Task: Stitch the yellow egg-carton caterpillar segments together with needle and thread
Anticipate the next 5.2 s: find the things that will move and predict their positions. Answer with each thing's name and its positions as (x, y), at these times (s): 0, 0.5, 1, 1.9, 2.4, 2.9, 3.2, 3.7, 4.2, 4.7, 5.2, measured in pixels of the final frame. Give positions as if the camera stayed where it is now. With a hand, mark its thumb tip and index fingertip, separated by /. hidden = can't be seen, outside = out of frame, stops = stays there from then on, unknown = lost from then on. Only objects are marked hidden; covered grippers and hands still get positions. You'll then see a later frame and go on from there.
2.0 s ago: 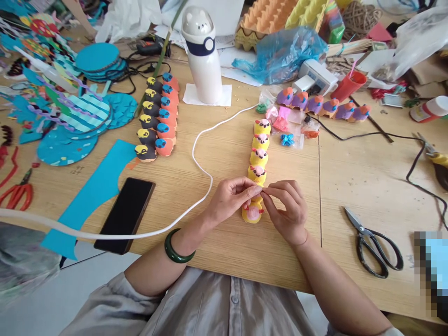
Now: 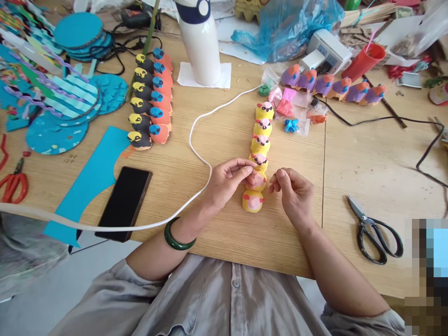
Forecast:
left hand: (257, 167)/(255, 167) (257, 170)/(257, 170) (254, 166)/(258, 170) (269, 182)/(270, 179) (261, 171)/(265, 171) (264, 177)/(266, 178) (264, 175)/(267, 173) (265, 178)/(267, 178) (259, 170)/(262, 170) (259, 166)/(260, 170) (255, 166)/(257, 166)
right hand: (276, 169)/(272, 182) (283, 164)/(278, 179) (279, 165)/(276, 179) (268, 173)/(269, 193) (274, 170)/(270, 182) (270, 171)/(266, 185) (266, 174)/(267, 184) (266, 174)/(267, 185) (278, 165)/(277, 182) (276, 166)/(277, 174) (273, 167)/(272, 172)

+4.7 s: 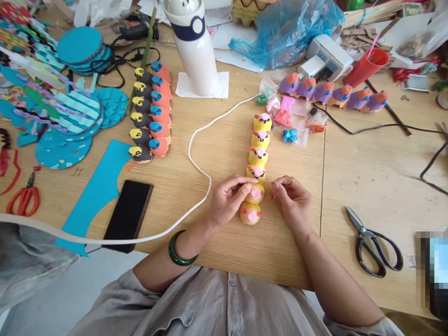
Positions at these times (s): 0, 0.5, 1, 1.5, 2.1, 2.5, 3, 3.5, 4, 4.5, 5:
left hand: (255, 183)/(257, 185) (252, 181)/(254, 179) (251, 181)/(255, 181) (274, 193)/(277, 187) (268, 191)/(270, 189) (267, 190)/(269, 187) (263, 187)/(268, 186) (266, 190)/(269, 189) (266, 189)/(268, 190) (257, 180)/(264, 179) (253, 171)/(257, 170)
right hand: (272, 182)/(274, 188) (269, 182)/(268, 185) (269, 183)/(270, 186) (272, 187)/(270, 196) (270, 187)/(269, 195) (269, 188)/(268, 194) (270, 186)/(268, 193) (269, 187)/(267, 194) (272, 185)/(268, 193) (274, 183)/(271, 183) (272, 182)/(267, 182)

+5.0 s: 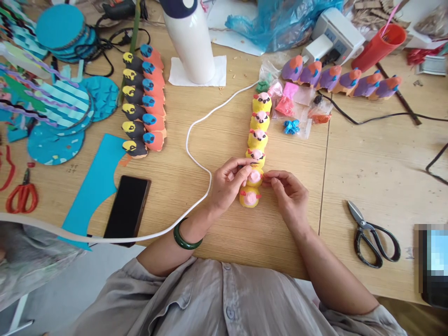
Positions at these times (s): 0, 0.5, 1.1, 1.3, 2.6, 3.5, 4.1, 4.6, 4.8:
thin dark needle-like strand: (270, 178) (266, 175) (269, 179) (267, 176) (267, 186) (275, 184) (272, 188) (275, 183) (273, 180)
left hand: (252, 166)/(256, 164) (261, 177)/(268, 174) (265, 180)/(271, 181) (263, 177)/(269, 177) (268, 182)/(266, 196) (255, 171)/(261, 180) (269, 190)/(271, 190) (258, 176)/(265, 176) (256, 174)/(263, 177)
right hand: (272, 176)/(267, 176) (277, 183)/(276, 172) (272, 187)/(271, 177) (275, 188)/(270, 177) (268, 189)/(265, 186) (275, 176)/(273, 192) (274, 182)/(271, 202) (276, 177)/(271, 188) (275, 176)/(272, 184)

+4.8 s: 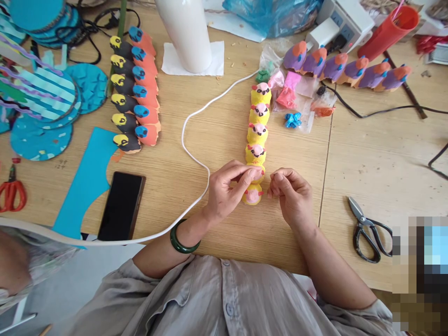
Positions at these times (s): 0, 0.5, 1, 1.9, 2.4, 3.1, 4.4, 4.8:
left hand: (256, 170)/(263, 173) (256, 170)/(263, 173) (258, 171)/(264, 174) (265, 180)/(269, 174) stops

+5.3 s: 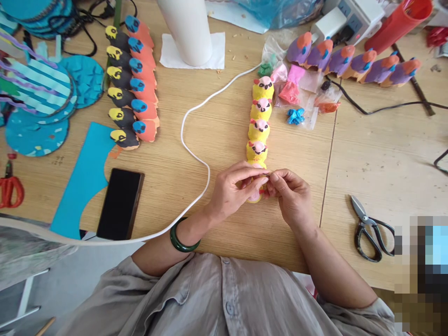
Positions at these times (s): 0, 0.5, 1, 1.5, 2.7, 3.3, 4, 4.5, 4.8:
left hand: (267, 178)/(271, 174) (266, 177)/(269, 176) (266, 177)/(269, 175) (265, 177)/(270, 176) (267, 177)/(271, 183) (266, 179)/(267, 186) (265, 180)/(266, 188) (266, 179)/(266, 191) (265, 178)/(267, 187)
right hand: (270, 174)/(268, 182) (270, 173)/(268, 181) (273, 174)/(270, 178) (267, 177)/(270, 176) (271, 179)/(271, 177) (267, 179)/(267, 178) (266, 182)/(265, 180) (268, 180)/(264, 178) (270, 179)/(264, 177)

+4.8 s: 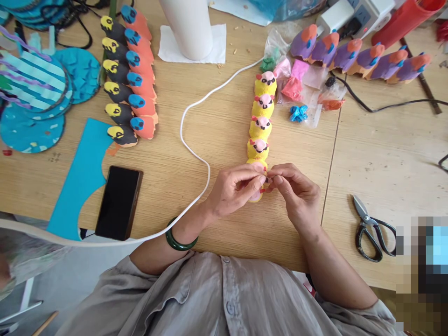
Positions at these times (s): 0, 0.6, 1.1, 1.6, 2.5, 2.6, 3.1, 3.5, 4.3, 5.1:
left hand: (267, 178)/(269, 186) (272, 183)/(272, 184) (268, 179)/(269, 180) (267, 178)/(269, 183) (267, 179)/(277, 178) (263, 173)/(274, 172) (259, 165)/(266, 167) (273, 182)/(274, 175) (265, 174)/(270, 175) (266, 179)/(269, 178)
right hand: (271, 178)/(266, 176) (270, 178)/(269, 178) (272, 177)/(271, 172) (268, 182)/(267, 179) (273, 178)/(271, 186) (275, 176)/(273, 181) (278, 171)/(273, 184) (275, 173)/(271, 192) (277, 172)/(264, 193) (280, 171)/(263, 183)

